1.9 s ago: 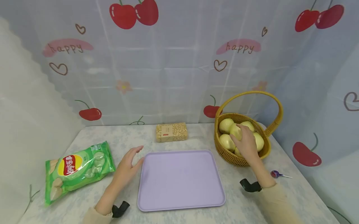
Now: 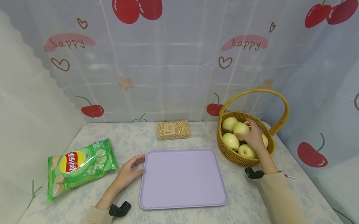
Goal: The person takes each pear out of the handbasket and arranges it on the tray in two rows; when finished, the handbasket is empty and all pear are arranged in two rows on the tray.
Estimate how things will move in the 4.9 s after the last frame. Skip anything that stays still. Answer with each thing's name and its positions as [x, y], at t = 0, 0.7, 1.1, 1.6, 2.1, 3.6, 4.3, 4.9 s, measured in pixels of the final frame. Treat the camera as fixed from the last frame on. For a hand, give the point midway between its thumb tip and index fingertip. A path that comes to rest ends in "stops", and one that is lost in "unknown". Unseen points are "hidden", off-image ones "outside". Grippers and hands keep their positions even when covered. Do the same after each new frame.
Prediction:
pale yellow pear: [242, 131] [243, 129] [242, 128] [208, 139] [179, 149] [158, 163] [159, 162] [161, 159]
right hand: [243, 125] [246, 123] [244, 123] [210, 133] [180, 145] [163, 151] [162, 154] [164, 151]

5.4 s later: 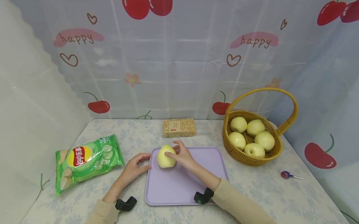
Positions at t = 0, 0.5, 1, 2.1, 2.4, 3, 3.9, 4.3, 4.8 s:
pale yellow pear: [237, 141] [237, 141] [237, 141] [237, 141] [237, 141] [237, 141] [236, 141] [237, 137] [240, 131]
right hand: [171, 146] [198, 131] [232, 123] [246, 129] [245, 129] [240, 137] [236, 137] [237, 133] [240, 127]

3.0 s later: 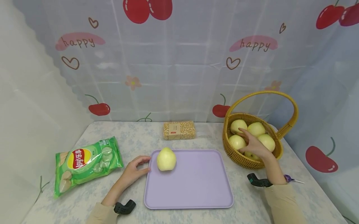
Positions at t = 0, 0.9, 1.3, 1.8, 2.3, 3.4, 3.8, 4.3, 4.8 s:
pale yellow pear: [237, 144] [236, 144] [237, 140] [240, 134] [214, 140] [190, 159] stops
right hand: [240, 139] [236, 140] [237, 135] [240, 129] [214, 136] [189, 156] stops

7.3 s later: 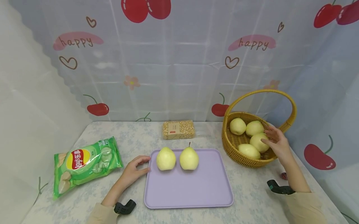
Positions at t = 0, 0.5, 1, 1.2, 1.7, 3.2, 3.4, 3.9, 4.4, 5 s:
pale yellow pear: [260, 142] [260, 142] [260, 142] [259, 144] [258, 143] [231, 139] [222, 146] [213, 157] stops
right hand: [266, 131] [266, 133] [263, 134] [262, 136] [260, 139] [234, 134] [223, 142] [212, 153] [210, 156] [210, 155]

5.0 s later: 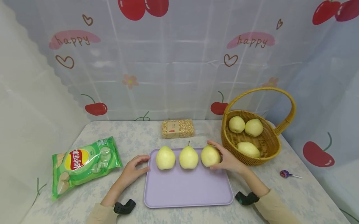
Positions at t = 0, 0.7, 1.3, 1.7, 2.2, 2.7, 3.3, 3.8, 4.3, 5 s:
pale yellow pear: [248, 150] [248, 150] [248, 150] [248, 150] [248, 150] [248, 149] [247, 149] [247, 144] [240, 139] [178, 177]
right hand: [210, 154] [211, 149] [245, 134] [254, 138] [250, 140] [247, 142] [247, 142] [251, 135] [243, 131] [178, 169]

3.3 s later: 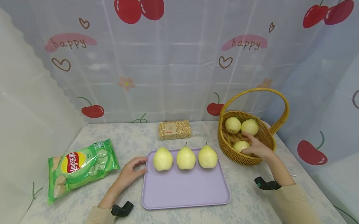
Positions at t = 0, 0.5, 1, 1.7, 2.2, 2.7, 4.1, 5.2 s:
pale yellow pear: [243, 148] [243, 143] [236, 138] [176, 177] [166, 188] [165, 189] [162, 192] [163, 191]
right hand: [243, 142] [246, 134] [239, 130] [176, 169] [164, 183] [163, 184] [162, 185] [240, 116]

